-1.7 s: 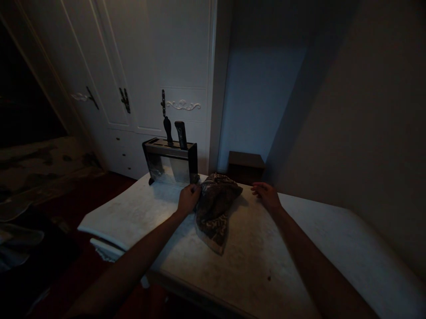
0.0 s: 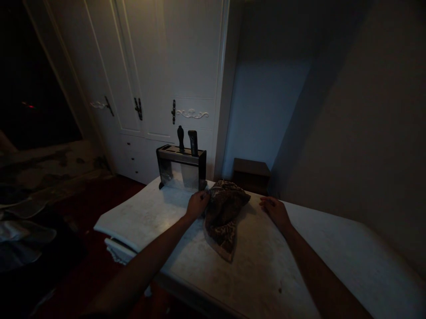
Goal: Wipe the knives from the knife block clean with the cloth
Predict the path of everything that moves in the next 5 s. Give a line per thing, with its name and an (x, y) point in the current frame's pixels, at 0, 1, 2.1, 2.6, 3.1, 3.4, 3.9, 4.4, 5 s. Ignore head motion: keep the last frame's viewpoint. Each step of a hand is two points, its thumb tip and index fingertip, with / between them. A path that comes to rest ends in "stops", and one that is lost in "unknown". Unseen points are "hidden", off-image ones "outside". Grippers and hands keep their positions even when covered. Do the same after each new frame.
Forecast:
black-handled cleaver: (193, 164) (193, 164) (193, 164) (193, 164) (194, 160) (194, 160) (191, 127) (198, 116) (227, 151)
left hand: (209, 195)/(206, 202) (209, 195)/(208, 201) (183, 168)/(182, 176) (198, 143)/(189, 138) (198, 143)/(193, 146) (199, 143)/(193, 145) (199, 103)/(193, 107) (198, 75)/(193, 82) (210, 119)/(208, 127)
right hand: (262, 201)/(260, 200) (262, 201)/(260, 200) (255, 198)/(258, 196) (229, 210)/(234, 193) (226, 215)/(230, 198) (225, 215)/(227, 199) (225, 215)/(227, 199) (225, 216)/(225, 199) (227, 211)/(242, 194)

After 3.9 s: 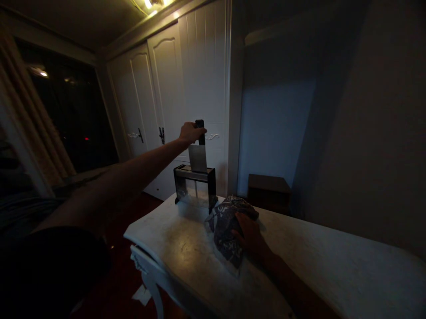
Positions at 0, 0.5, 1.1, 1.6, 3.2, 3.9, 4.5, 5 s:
dark patterned cloth: (228, 229) (230, 228) (233, 228) (240, 227) hidden (254, 240) (261, 236) (271, 227)
black-handled cleaver: (199, 151) (203, 143) (226, 168) (226, 194) (257, 208) (251, 197) (248, 197) (254, 200)
left hand: (206, 131)/(202, 134) (203, 114)/(200, 119) (212, 144)/(211, 150) (213, 182)/(211, 185) (250, 227)/(244, 230) (240, 212)/(240, 230) (240, 213)/(241, 227) (244, 218)/(243, 230)
right hand: (234, 230)/(235, 213) (234, 231)/(234, 214) (237, 227)/(251, 209) (248, 229)/(250, 213) unknown

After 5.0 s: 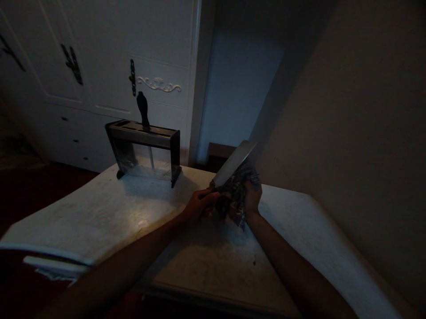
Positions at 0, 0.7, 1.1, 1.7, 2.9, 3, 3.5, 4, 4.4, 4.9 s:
dark patterned cloth: (237, 194) (227, 201) (228, 202) (246, 197) (255, 196) (254, 196) (242, 198) (238, 209) stops
black-handled cleaver: (228, 170) (231, 170) (233, 170) (224, 183) (227, 182) (223, 179) (215, 173) (219, 168) (209, 165) (219, 168)
right hand: (246, 181)/(246, 177) (222, 194)/(224, 176) (222, 194)/(223, 174) (249, 180)/(252, 172) (261, 182)/(261, 182) (259, 183)/(259, 182) (242, 186)/(242, 174) (226, 198)/(215, 183) (227, 199)/(217, 187) (230, 197)/(223, 178)

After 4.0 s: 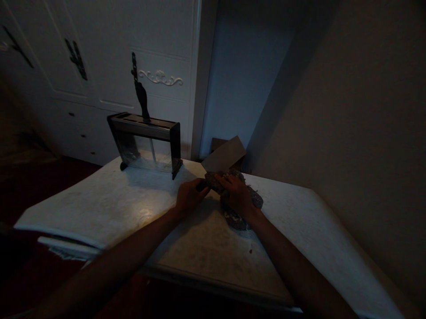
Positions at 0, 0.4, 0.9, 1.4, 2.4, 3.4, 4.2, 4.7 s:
dark patterned cloth: (236, 200) (238, 200) (237, 200) (237, 202) (243, 193) (248, 191) (246, 188) (239, 198)
black-handled cleaver: (219, 160) (209, 157) (219, 161) (213, 160) (227, 173) (233, 176) (222, 162) (231, 165)
left hand: (208, 188)/(206, 185) (207, 181)/(204, 183) (211, 187)/(207, 185) (210, 181)/(206, 188) (219, 197)/(210, 197) (218, 200)/(213, 201) (205, 174)/(214, 184) (213, 181)/(214, 195)
right hand: (225, 190)/(214, 175) (226, 191)/(217, 180) (228, 189)/(222, 170) (225, 191)/(217, 180) (251, 168)/(250, 173) (258, 172)/(262, 159) (262, 170)/(265, 167) (225, 192)/(222, 179)

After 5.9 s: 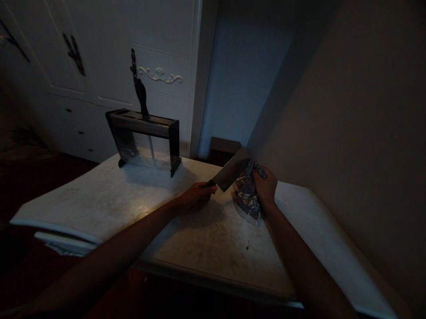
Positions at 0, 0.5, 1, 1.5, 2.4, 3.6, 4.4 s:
dark patterned cloth: (248, 191) (246, 191) (239, 197) (238, 198) (246, 199) (248, 189) (236, 197)
black-handled cleaver: (228, 174) (217, 166) (216, 163) (226, 164) (215, 164) (225, 172) (226, 161)
left hand: (218, 187)/(211, 191) (206, 176)/(207, 184) (205, 175)/(206, 186) (215, 179)/(208, 193) (204, 173)/(205, 184) (212, 186)/(207, 193) (219, 191)/(212, 192)
right hand: (255, 170)/(254, 168) (248, 171)/(248, 169) (222, 185)/(222, 183) (218, 183)/(222, 185) (235, 176)/(237, 174) (259, 169)/(258, 169) (224, 191)/(220, 176)

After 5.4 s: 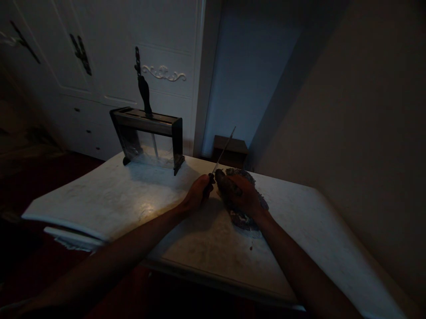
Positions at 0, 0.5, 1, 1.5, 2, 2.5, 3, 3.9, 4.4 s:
dark patterned cloth: (242, 200) (230, 203) (225, 206) (227, 209) (227, 209) (228, 204) (235, 203) stops
black-handled cleaver: (221, 156) (219, 148) (211, 144) (229, 146) (225, 153) (239, 154) (248, 155) (253, 152) (246, 154)
left hand: (210, 174)/(212, 184) (217, 177)/(217, 177) (218, 177)/(217, 176) (221, 179)/(223, 179) unknown
right hand: (227, 188)/(223, 179) (225, 185)/(222, 172) (214, 189)/(222, 172) (214, 189)/(220, 176) (217, 185)/(221, 178) (229, 179)/(229, 178) (240, 174)/(240, 172) (230, 179)/(233, 174) (230, 179)/(230, 176)

